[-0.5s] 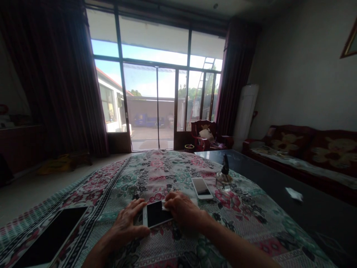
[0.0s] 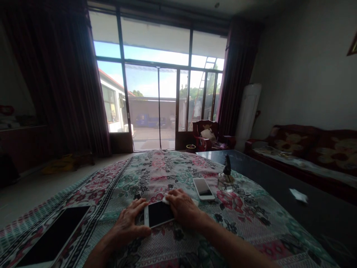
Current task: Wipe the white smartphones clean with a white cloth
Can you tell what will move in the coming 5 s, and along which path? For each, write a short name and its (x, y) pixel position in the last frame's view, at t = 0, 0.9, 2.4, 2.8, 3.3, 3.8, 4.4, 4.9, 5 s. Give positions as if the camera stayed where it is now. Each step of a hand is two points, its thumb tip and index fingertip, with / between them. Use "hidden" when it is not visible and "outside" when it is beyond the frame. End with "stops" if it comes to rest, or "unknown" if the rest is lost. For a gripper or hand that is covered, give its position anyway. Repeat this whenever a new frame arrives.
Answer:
white cloth: (167, 199) (163, 201) (147, 209) (148, 220) (149, 225) (152, 224) (155, 224) (182, 206) (181, 206)
right hand: (170, 204)/(166, 205) (168, 203)/(163, 205) (156, 221)/(145, 213) (159, 225)/(147, 226) (159, 228)/(148, 231) (161, 230)/(152, 234) (161, 233)/(153, 231) (188, 209)/(179, 211) (187, 210)/(178, 212)

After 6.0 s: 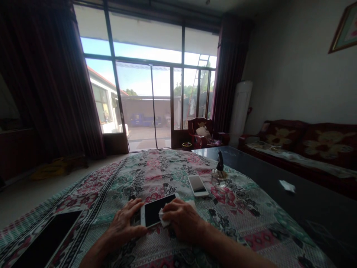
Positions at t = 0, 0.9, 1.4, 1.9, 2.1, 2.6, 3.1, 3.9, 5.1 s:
white cloth: (164, 217) (171, 197) (175, 199) (181, 209) (177, 201) (172, 204) (177, 209) (154, 222) (140, 217)
right hand: (172, 221)/(163, 224) (179, 201)/(169, 197) (182, 204)/(177, 207) (186, 208)/(182, 209) (183, 205)/(180, 208) (180, 211)/(170, 212) (183, 213)/(174, 212) (154, 231)/(151, 228) (138, 227)/(136, 221)

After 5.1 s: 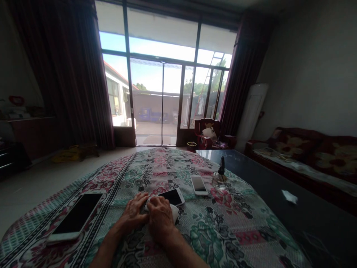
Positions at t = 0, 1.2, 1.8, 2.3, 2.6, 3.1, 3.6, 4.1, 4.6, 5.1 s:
white cloth: (148, 205) (154, 206) (154, 205) (175, 200) (168, 204) (154, 212) (169, 192) (150, 205) (162, 204) (178, 195)
left hand: (148, 214)/(149, 197) (148, 219)/(149, 198) (142, 217)/(149, 198) (142, 217)/(149, 198) (142, 217)/(149, 198) (142, 216)/(149, 199) (142, 217)/(149, 199) (142, 216)/(149, 199) (150, 213)/(150, 199) (153, 218)/(151, 198)
right hand: (147, 213)/(145, 208) (157, 208)/(152, 211) (158, 210)/(151, 211) (180, 204)/(173, 203) (173, 209)/(165, 209) (155, 221)/(150, 220) (172, 195)/(166, 194) (152, 205)/(147, 203) (167, 210)/(159, 209) (184, 199)/(176, 195)

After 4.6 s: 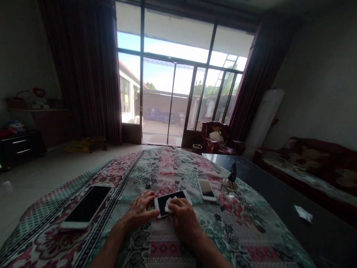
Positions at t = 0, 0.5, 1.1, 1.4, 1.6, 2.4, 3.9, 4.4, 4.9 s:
white smartphone: (172, 203) (172, 203) (169, 208) (169, 209) (174, 208) (166, 195) (167, 196) (166, 195) (169, 204)
white cloth: (170, 205) (185, 197) (183, 197) (172, 203) (182, 197) (186, 192) (179, 194) (175, 201) (178, 211)
left hand: (157, 212)/(156, 198) (159, 218)/(157, 197) (149, 221)/(154, 199) (164, 224)/(166, 197) (172, 220)/(172, 198) (163, 203)/(163, 191) (169, 201)/(165, 191) (168, 200)/(164, 188) (164, 196)/(164, 191)
right hand: (174, 212)/(165, 209) (191, 202)/(183, 197) (188, 201)/(181, 195) (176, 206)/(168, 204) (187, 201)/(180, 197) (191, 193)/(183, 191) (182, 197)/(178, 186) (177, 199)/(174, 187) (179, 199)/(174, 188)

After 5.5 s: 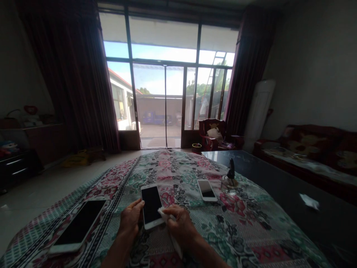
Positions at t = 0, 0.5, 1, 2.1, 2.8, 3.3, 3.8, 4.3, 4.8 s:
white smartphone: (152, 205) (163, 222) (157, 222) (156, 207) (158, 208) (158, 208) (153, 207) stops
white cloth: (166, 220) (180, 223) (183, 223) (177, 215) (177, 214) (176, 214) (169, 207) (166, 204) (167, 205)
left hand: (146, 202)/(145, 198) (155, 222)/(160, 207) (155, 241)/(166, 208) (160, 218)/(164, 195) (158, 220)/(165, 197) (159, 220)/(165, 196) (156, 215)/(160, 194) stops
right hand: (169, 219)/(159, 212) (177, 204)/(172, 201) (180, 205)/(175, 200) (176, 197)/(172, 193) (176, 198)/(170, 196) (175, 198)/(170, 195) (171, 203)/(164, 199) stops

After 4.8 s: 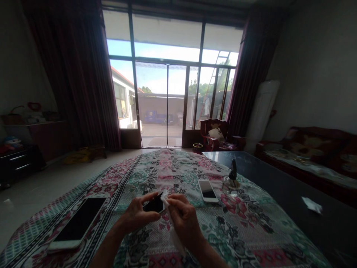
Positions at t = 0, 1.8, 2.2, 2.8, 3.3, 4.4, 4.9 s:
white smartphone: (152, 205) (160, 214) (160, 211) (166, 209) (169, 209) (207, 189) (209, 188)
white cloth: (167, 204) (152, 264) (152, 264) (152, 264) (152, 264) hidden hidden
left hand: (157, 215)/(160, 193) (147, 210)/(155, 191) unknown
right hand: (170, 204)/(164, 200) (175, 214)/(172, 200) (168, 223)/(168, 204) (176, 209)/(172, 203) (179, 210)/(176, 200) (216, 190)/(212, 186) (214, 195)/(212, 186)

